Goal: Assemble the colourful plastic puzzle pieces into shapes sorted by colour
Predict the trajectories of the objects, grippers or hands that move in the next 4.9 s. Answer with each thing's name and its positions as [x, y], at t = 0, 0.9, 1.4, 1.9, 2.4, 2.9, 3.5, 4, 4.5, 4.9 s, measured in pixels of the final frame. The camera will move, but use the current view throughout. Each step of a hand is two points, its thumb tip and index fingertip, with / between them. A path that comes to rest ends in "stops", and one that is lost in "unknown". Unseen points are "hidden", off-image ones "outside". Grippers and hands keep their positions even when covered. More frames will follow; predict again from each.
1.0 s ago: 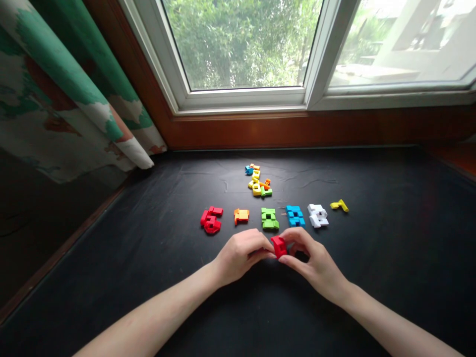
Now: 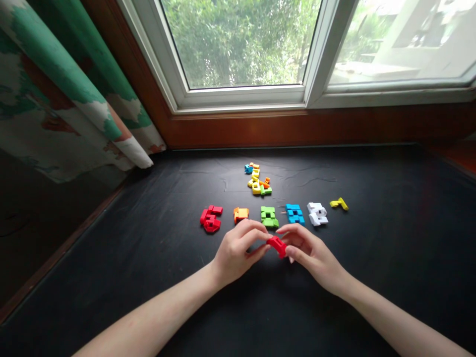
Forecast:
red plastic puzzle piece with square hole: [277, 245] [278, 242] [278, 241] [276, 244] [276, 248] [276, 245] [273, 244] [273, 246] [271, 246] [217, 245]
left hand: [269, 243]/[271, 242] [274, 250]/[272, 240] [276, 253]/[273, 242] [277, 256]/[271, 247] [279, 260]/[277, 250] [276, 255]/[276, 250] [278, 260]/[268, 243] [277, 255]/[275, 239] [273, 250]/[274, 242] [216, 247]/[217, 240]
right hand: [283, 246]/[277, 236] [286, 241]/[278, 242] [285, 242]/[281, 241] [284, 244]/[279, 241] [284, 245]/[279, 241] [285, 243]/[282, 239] [281, 251]/[284, 247] [284, 245]/[285, 244] [286, 241]/[283, 241] [287, 240]/[283, 240]

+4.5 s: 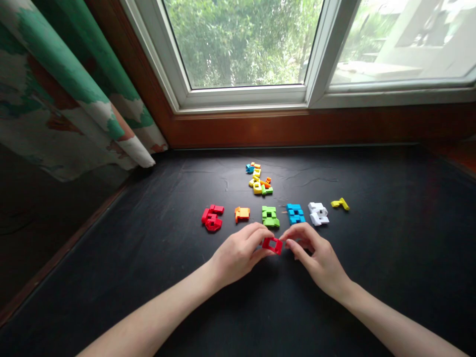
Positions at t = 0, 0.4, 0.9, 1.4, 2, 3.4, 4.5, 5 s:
red plastic puzzle piece with square hole: [272, 245] [218, 243] [211, 236] stops
blue T-shaped plastic puzzle piece: [250, 169] [250, 169] [250, 169] [250, 169] [250, 169] [247, 166] [277, 252] [276, 246]
left hand: [275, 249]/[275, 241] [218, 245]/[219, 239] [211, 239]/[208, 231] [207, 236]/[205, 224] [235, 210]/[238, 203] [248, 171]/[246, 165] [276, 264]/[266, 244] [274, 254]/[268, 234]

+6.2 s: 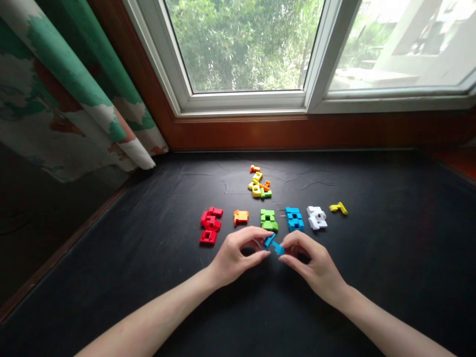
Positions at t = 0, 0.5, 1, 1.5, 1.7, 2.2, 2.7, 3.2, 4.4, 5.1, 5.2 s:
blue T-shaped plastic puzzle piece: [274, 244] [273, 244] [271, 250] [272, 256] [273, 256] [274, 261] [277, 256] [278, 248] stops
left hand: [268, 254]/[273, 235] [265, 250]/[273, 233] [267, 248]/[273, 242] [269, 251]/[270, 250] [269, 252]/[272, 251] [271, 254]/[276, 255] [273, 252]/[273, 246] [276, 263]/[275, 254] [271, 252]/[270, 247] [271, 253]/[271, 250] [271, 253]/[273, 251]
right hand: [280, 254]/[283, 252] [282, 251]/[282, 253] [282, 249]/[282, 251] [280, 254]/[280, 252] [279, 255]/[281, 252] [278, 259]/[281, 252] [280, 256]/[280, 245] [285, 250]/[281, 233] [282, 255]/[281, 247] [282, 255]/[279, 243] [280, 258]/[278, 243]

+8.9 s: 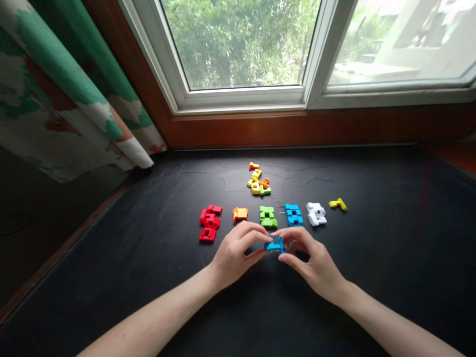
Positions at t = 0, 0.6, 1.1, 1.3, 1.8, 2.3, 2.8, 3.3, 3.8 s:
left hand: [269, 247]/[272, 243] [270, 250]/[271, 245] [274, 254]/[270, 249] [275, 256]/[269, 252] [275, 258]/[268, 254] [271, 248]/[268, 243] [273, 252]/[267, 245] [277, 259]/[268, 249] [277, 262]/[270, 250]

